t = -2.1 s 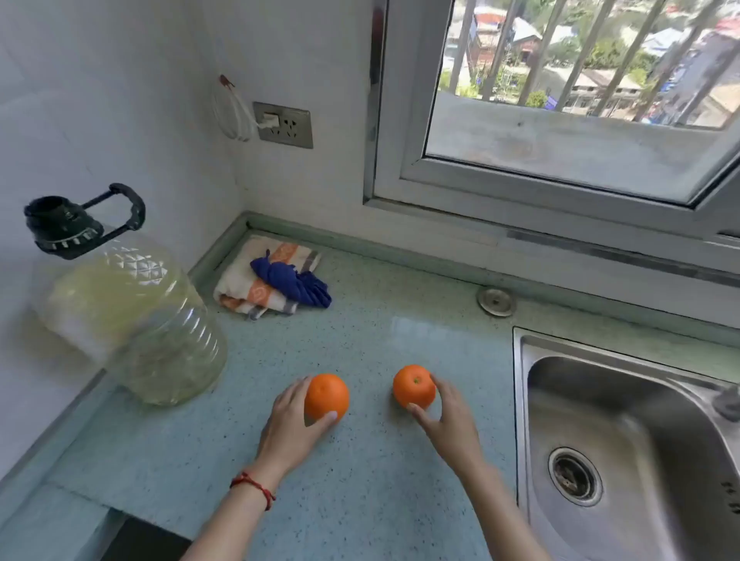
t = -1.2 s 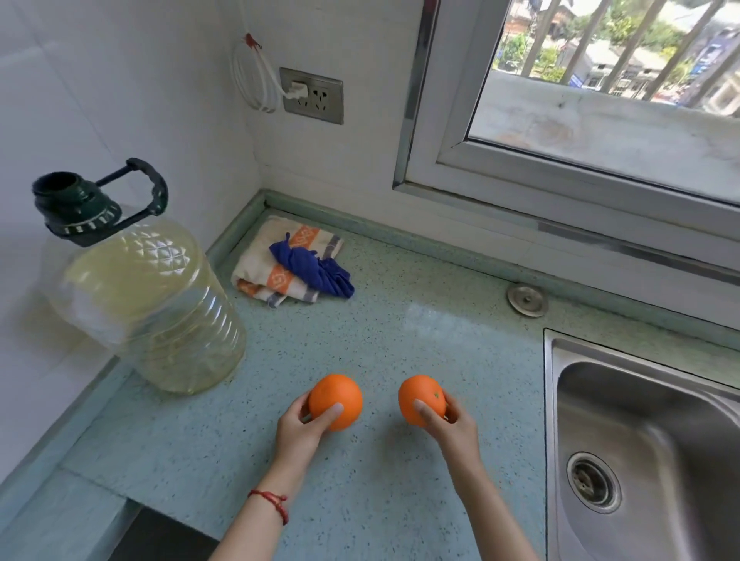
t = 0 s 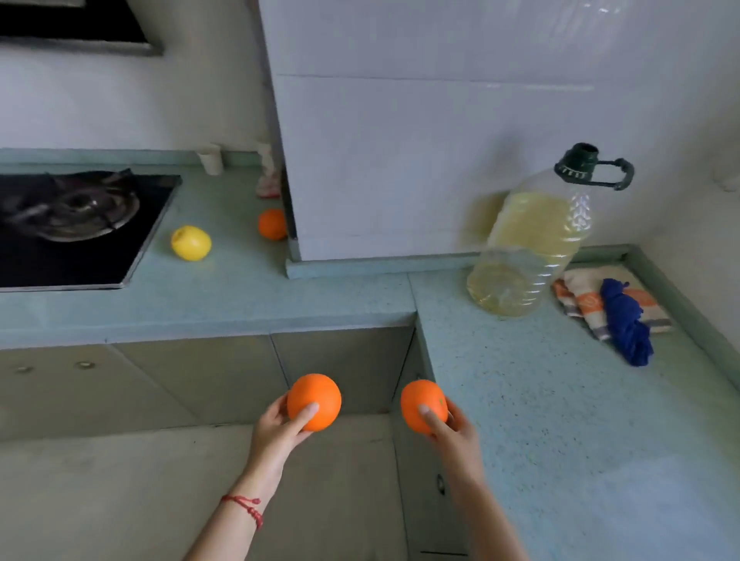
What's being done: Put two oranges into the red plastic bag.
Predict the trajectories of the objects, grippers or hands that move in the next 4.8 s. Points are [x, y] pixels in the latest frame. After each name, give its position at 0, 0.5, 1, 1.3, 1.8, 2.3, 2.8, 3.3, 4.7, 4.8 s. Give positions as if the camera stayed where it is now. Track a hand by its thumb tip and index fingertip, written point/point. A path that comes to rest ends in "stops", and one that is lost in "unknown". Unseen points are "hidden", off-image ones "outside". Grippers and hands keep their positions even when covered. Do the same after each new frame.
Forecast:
orange: [313, 401] [43, 514] outside outside outside outside outside outside outside outside
orange: [423, 406] [209, 437] outside outside outside outside outside outside outside outside
left hand: [317, 408]/[307, 389] [48, 508]/[48, 501] outside outside outside outside outside outside outside outside
right hand: [419, 407]/[428, 391] [200, 443]/[218, 419] outside outside outside outside outside outside outside outside

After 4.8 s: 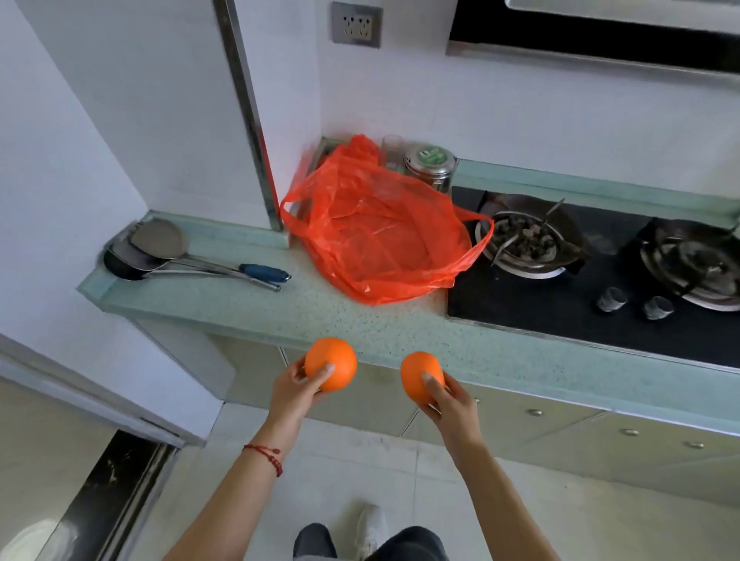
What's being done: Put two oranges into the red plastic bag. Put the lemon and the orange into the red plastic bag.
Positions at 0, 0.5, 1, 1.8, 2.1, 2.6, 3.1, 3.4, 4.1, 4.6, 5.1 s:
orange: [331, 364] [345, 282] [361, 216] [373, 201] [376, 199] [377, 199] [376, 199] [376, 199] [376, 199] hidden hidden
orange: [422, 377] [418, 289] [414, 234] [411, 213] [408, 212] [409, 207] [407, 209] [407, 209] [407, 209] hidden hidden
left hand: [339, 366]/[324, 355] [354, 279]/[334, 278] [369, 208]/[357, 212] [381, 204]/[362, 192] [384, 200]/[365, 189] [382, 200]/[361, 187] [388, 211]/[379, 205] [404, 233]/[398, 226] [537, 333]/[538, 314] [682, 526]/[695, 492] outside
right hand: [423, 377]/[428, 370] [415, 283]/[423, 279] [407, 223]/[429, 226] [400, 206]/[425, 203] [396, 208]/[423, 200] [404, 202]/[430, 198] [415, 219]/[432, 212] [439, 248]/[459, 246] [578, 389]/[609, 401] outside outside

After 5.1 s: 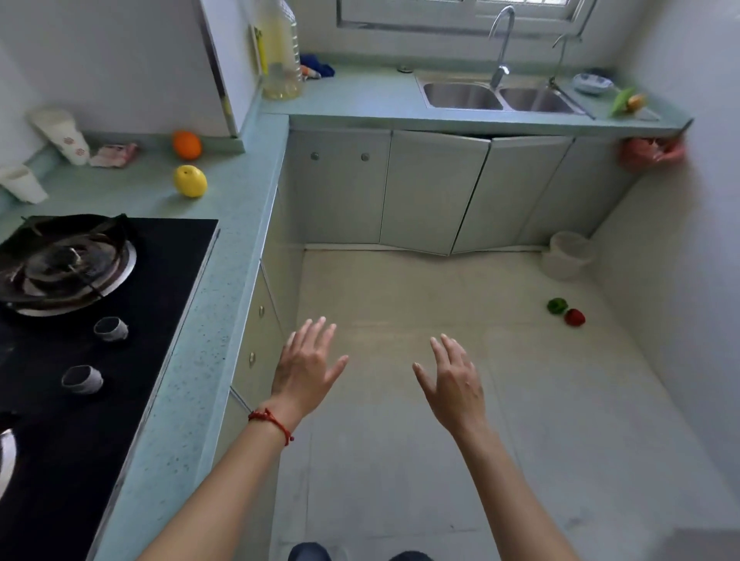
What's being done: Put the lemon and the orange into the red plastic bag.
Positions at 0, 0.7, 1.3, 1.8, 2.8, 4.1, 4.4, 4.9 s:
left hand: [345, 355]/[329, 337] [365, 234]/[348, 221] [366, 161]/[350, 155] [347, 127]/[335, 121] [293, 124]/[280, 139] [200, 157]/[173, 168] [194, 164]/[168, 180] [186, 165]/[167, 184]
right hand: [417, 364]/[432, 352] [416, 239]/[425, 238] [405, 169]/[412, 173] [379, 128]/[386, 133] [304, 111]/[293, 108] [205, 129]/[189, 120] [188, 131]/[171, 120] [186, 144]/[170, 133]

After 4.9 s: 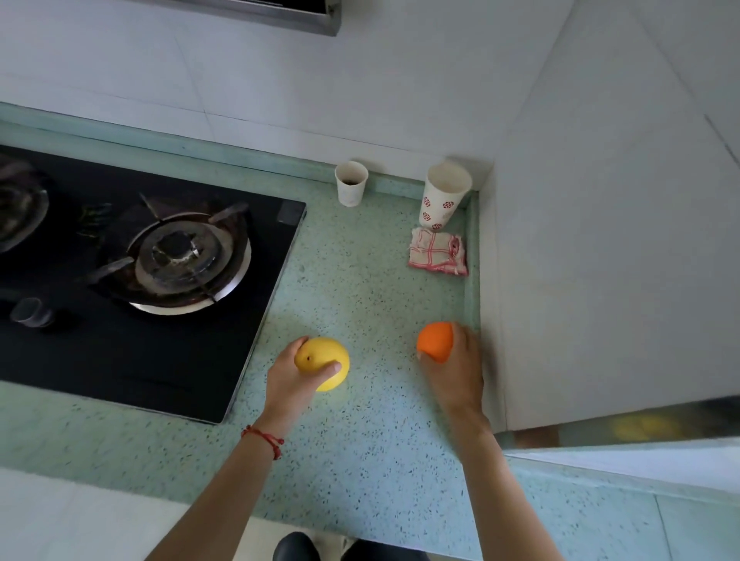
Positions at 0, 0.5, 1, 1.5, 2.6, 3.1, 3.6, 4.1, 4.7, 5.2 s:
yellow lemon: [323, 363] [257, 379] [98, 517] outside outside outside outside outside outside outside
orange: [437, 342] [359, 343] [211, 415] outside outside outside outside outside outside outside
left hand: [338, 360]/[308, 333] [266, 375]/[235, 357] [97, 513]/[61, 511] outside outside outside outside outside outside outside
right hand: [417, 351]/[450, 320] [347, 349]/[373, 318] [178, 441]/[203, 385] outside outside outside outside outside outside outside

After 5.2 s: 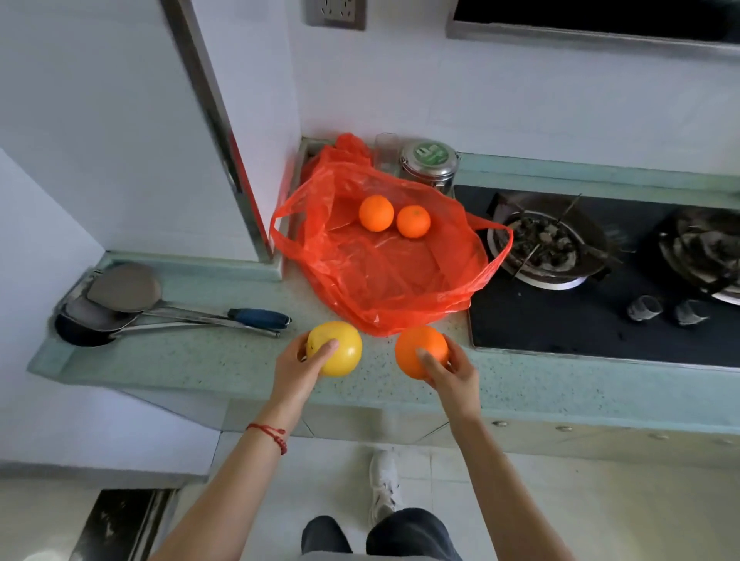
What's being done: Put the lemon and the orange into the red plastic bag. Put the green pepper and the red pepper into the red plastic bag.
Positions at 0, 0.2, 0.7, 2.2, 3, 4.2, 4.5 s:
yellow lemon: [334, 348] [352, 306] [375, 246] [383, 233] [383, 233] hidden hidden
orange: [421, 352] [425, 308] [426, 248] [421, 240] [421, 240] hidden hidden
left hand: [340, 339]/[328, 333] [359, 292]/[345, 292] [386, 234]/[367, 233] [397, 240]/[376, 223] [497, 329]/[492, 304] outside outside
right hand: [419, 350]/[435, 333] [421, 305]/[439, 291] [423, 240]/[440, 233] [429, 237]/[454, 224] [549, 378]/[590, 376] outside outside

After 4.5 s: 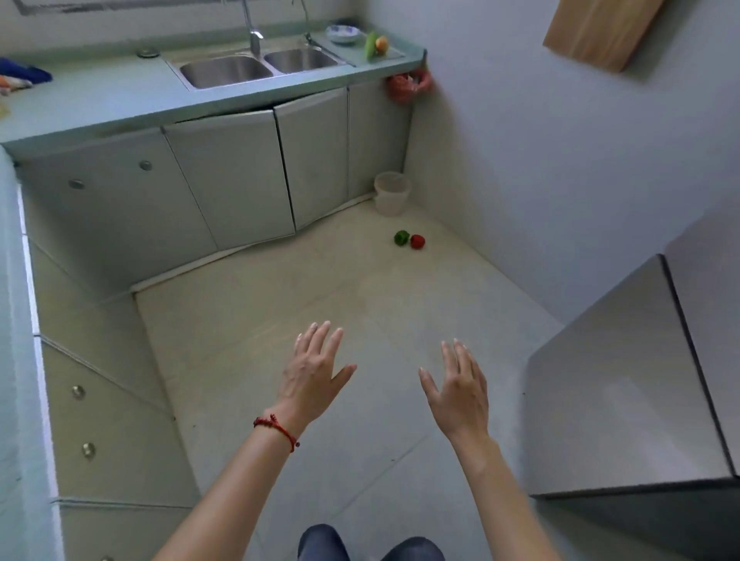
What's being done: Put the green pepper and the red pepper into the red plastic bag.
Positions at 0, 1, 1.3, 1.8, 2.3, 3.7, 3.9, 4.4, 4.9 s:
left hand: [353, 362]/[335, 339] [397, 203]/[381, 200] [403, 169]/[390, 168] [404, 137]/[398, 125] [420, 123]/[412, 116] [406, 220]/[400, 222] [404, 231]/[398, 231] [404, 235]/[398, 236] [400, 222]/[394, 226]
right hand: [423, 369]/[446, 342] [449, 213]/[464, 201] [446, 182]/[459, 172] [442, 138]/[454, 131] [453, 129]/[462, 124] [422, 223]/[427, 227] [417, 232]/[424, 235] [412, 235]/[422, 237] [417, 221]/[425, 223]

